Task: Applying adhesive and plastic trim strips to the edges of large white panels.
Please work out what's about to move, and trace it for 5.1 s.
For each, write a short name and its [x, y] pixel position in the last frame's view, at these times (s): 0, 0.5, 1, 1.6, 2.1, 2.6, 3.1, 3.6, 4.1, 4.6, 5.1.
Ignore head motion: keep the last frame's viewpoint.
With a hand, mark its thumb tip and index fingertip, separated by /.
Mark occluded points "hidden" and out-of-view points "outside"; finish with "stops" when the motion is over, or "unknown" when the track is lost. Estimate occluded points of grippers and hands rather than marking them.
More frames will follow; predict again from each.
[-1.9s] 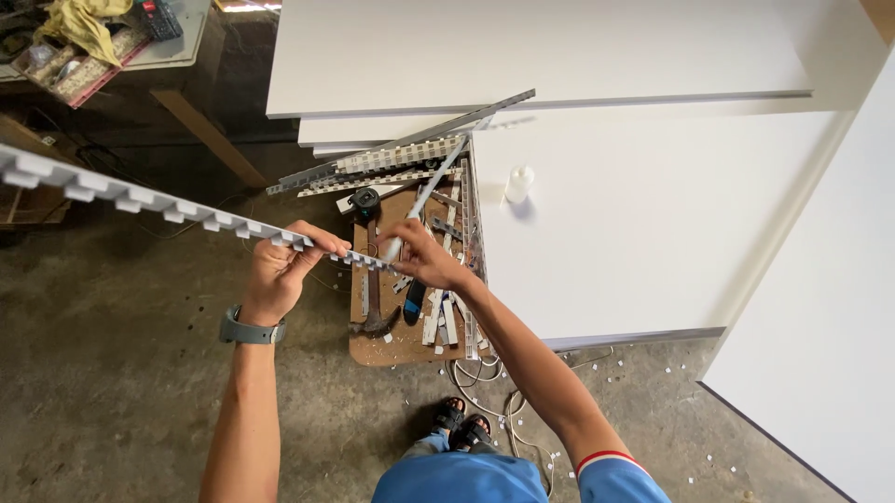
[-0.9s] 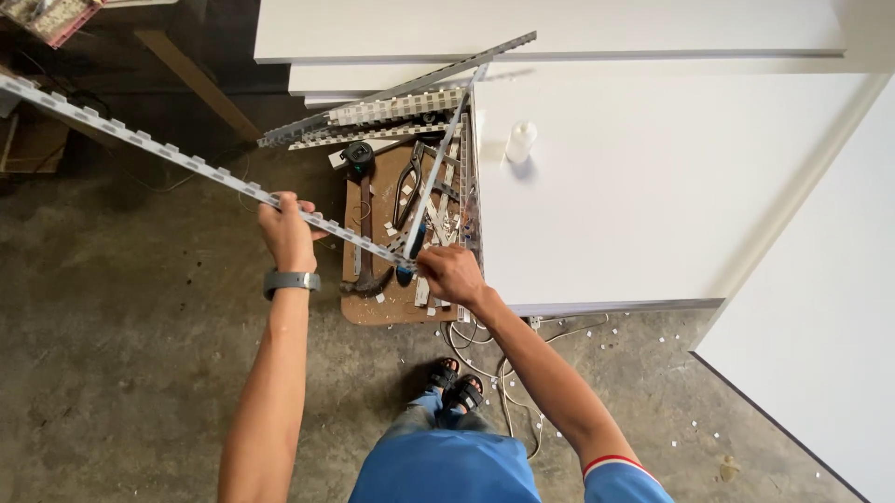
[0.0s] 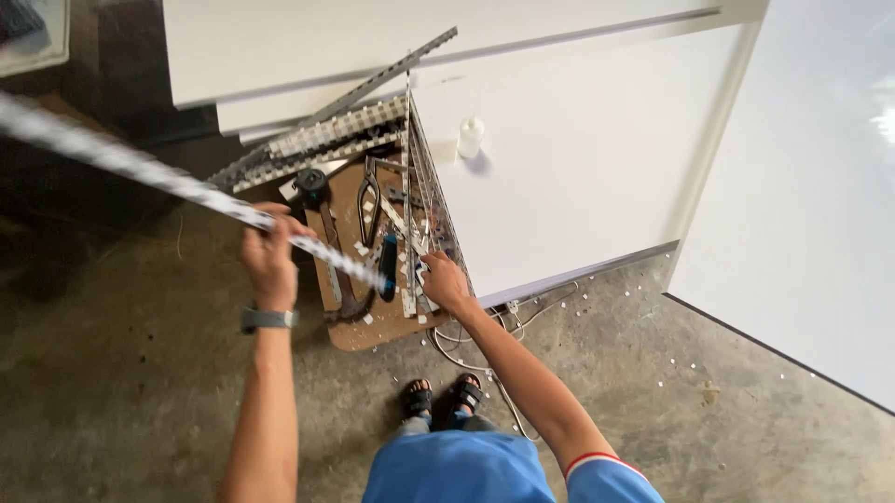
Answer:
long notched plastic trim strip: [224, 204] [519, 344] [656, 372] [718, 359] [723, 361] [715, 360] [725, 367] [724, 365] [721, 365] [729, 372] [729, 370]
gray plastic trim strip: [411, 189] [418, 221] stops
left hand: [284, 218]/[286, 213] [483, 344]/[502, 331] [584, 340]/[601, 335] [633, 324]/[647, 295] [638, 324]/[648, 300] [634, 318]/[640, 300] [691, 358]/[710, 328] [711, 364]/[730, 333] [710, 368]/[728, 329] [630, 323]/[654, 300] [642, 323]/[665, 303]
right hand: [425, 270]/[423, 261] [660, 382]/[644, 347] [800, 449]/[804, 439] [838, 427]/[844, 426] [842, 425]/[842, 423] [846, 424]/[851, 426] [857, 433]/[870, 438] [855, 433]/[867, 436] [845, 429]/[865, 443] [859, 433]/[874, 442] [856, 434]/[875, 444]

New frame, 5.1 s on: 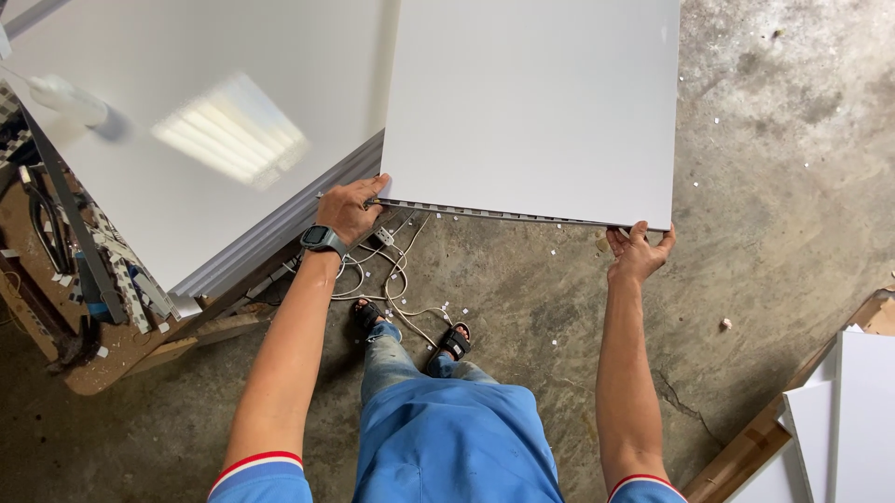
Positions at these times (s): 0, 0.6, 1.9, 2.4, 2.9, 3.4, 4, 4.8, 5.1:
long notched plastic trim strip: [494, 214] [487, 215] [484, 211] [509, 224] [516, 226] [512, 227] [509, 223] [495, 218] [488, 215]
left hand: [380, 207]/[389, 176] [376, 202]/[380, 185] [364, 196]/[355, 190] [376, 195]/[338, 182] [383, 199]/[342, 191] [384, 198]/[336, 188] [389, 200]/[323, 197] [388, 195]/[325, 188] [376, 200]/[318, 185]
right hand: [641, 220]/[669, 220] [637, 222]/[662, 223] [637, 218]/[648, 221] [663, 248]/[661, 247] [667, 264]/[661, 263] [663, 264]/[654, 262] [637, 235]/[632, 235] [634, 240]/[623, 237] [612, 234]/[612, 228]

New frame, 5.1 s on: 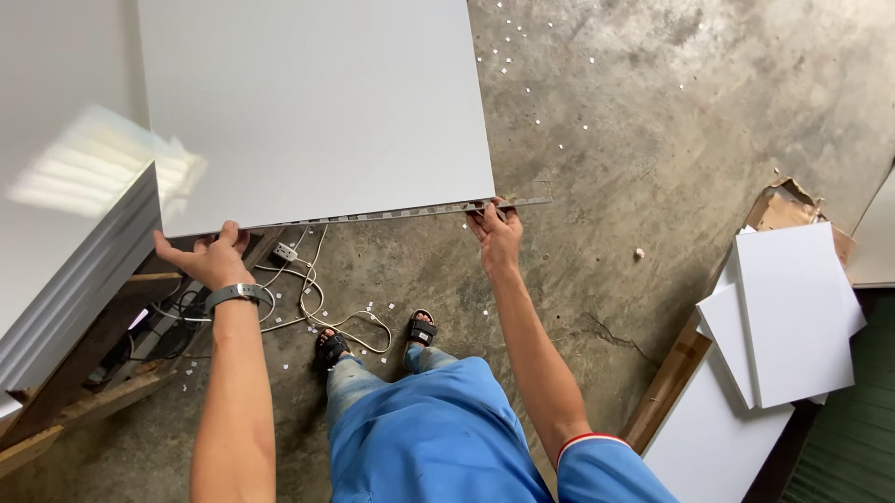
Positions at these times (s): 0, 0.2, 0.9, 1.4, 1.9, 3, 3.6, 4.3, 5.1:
long notched plastic trim strip: [361, 217] [360, 216] [360, 214] [353, 225] [319, 236] [339, 219] [340, 222] [341, 220] [365, 219]
left hand: [232, 230]/[157, 231] [231, 227]/[157, 228] [231, 225]/[158, 225] [216, 249]/[159, 257] [165, 265]/[112, 274] [239, 254]/[142, 236] [257, 238]/[226, 198] [262, 237]/[230, 196] [267, 240]/[256, 199]
right hand: [492, 205]/[493, 198] [482, 203]/[488, 195] [478, 202]/[482, 195] [472, 208]/[485, 197] [479, 201]/[506, 185] [493, 195]/[528, 186] [495, 198]/[526, 186] [443, 210]/[469, 174] [458, 206]/[483, 172]

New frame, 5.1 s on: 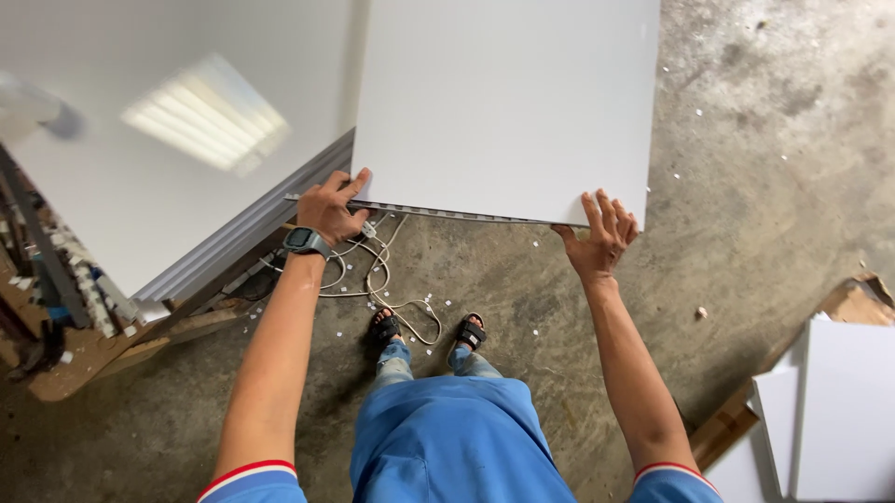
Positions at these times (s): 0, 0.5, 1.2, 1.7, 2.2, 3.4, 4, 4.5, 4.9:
long notched plastic trim strip: [461, 215] [469, 211] [470, 214] [454, 212] [455, 213] [455, 214] [453, 207] [464, 214] [501, 207]
left hand: [366, 214]/[368, 174] [385, 209]/[376, 169] [387, 213]/[380, 174] [388, 219]/[365, 170] [383, 227]/[357, 176] [391, 220]/[372, 185] [341, 203]/[294, 167] [310, 190]/[288, 186] [322, 181]/[320, 183]
right hand: [550, 223]/[585, 196] [501, 221]/[556, 183] [503, 221]/[556, 186] [492, 217]/[547, 180] [486, 217]/[541, 179] [485, 218]/[538, 181] [498, 214]/[539, 179] [538, 235]/[543, 234] [560, 218]/[562, 212]

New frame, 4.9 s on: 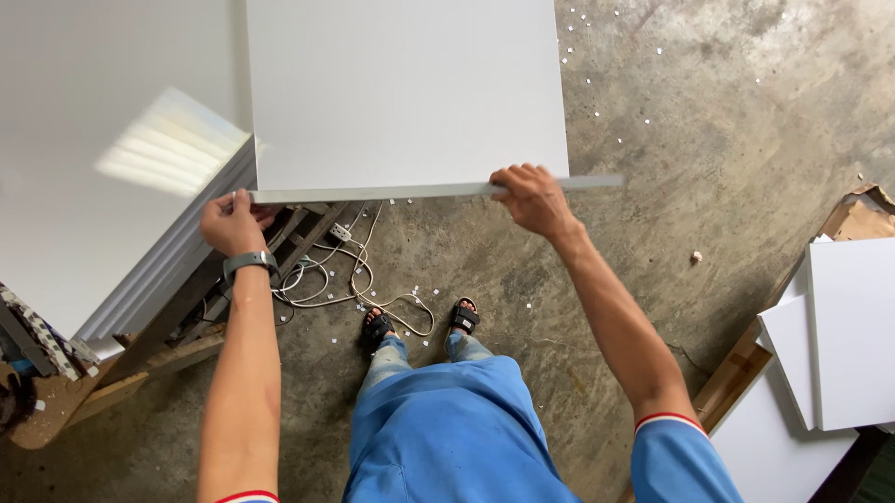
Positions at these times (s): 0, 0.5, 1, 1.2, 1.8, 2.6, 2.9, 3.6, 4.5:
right hand: [492, 193]/[494, 186] [497, 181]/[499, 182] [497, 181]/[496, 180] [496, 183]/[495, 180] [496, 181]/[495, 179] [497, 181]/[495, 179] [498, 182]/[496, 180] [644, 157]/[660, 147] [607, 177]/[583, 183]

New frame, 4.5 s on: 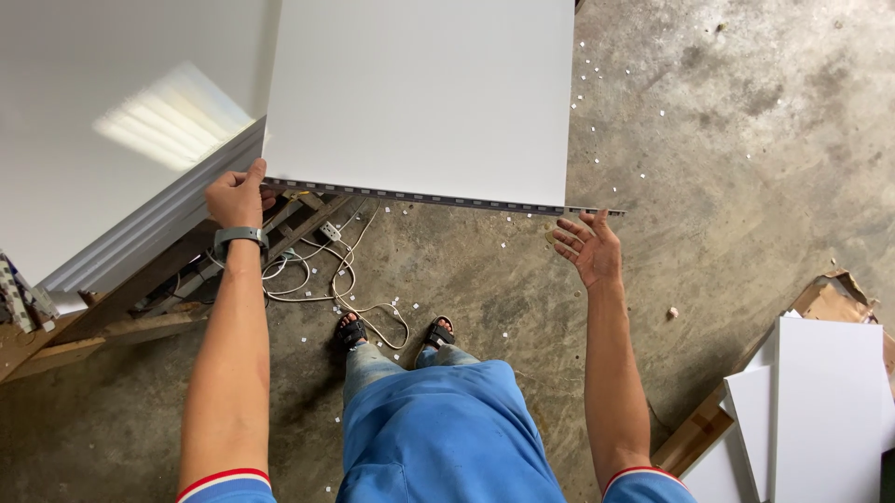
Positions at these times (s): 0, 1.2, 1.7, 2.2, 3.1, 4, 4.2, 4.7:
long notched plastic trim strip: [442, 200] [412, 185] stops
black metal tin snips: hidden outside outside outside [168, 340] outside outside outside
left hand: [260, 162]/[260, 180] outside outside unknown

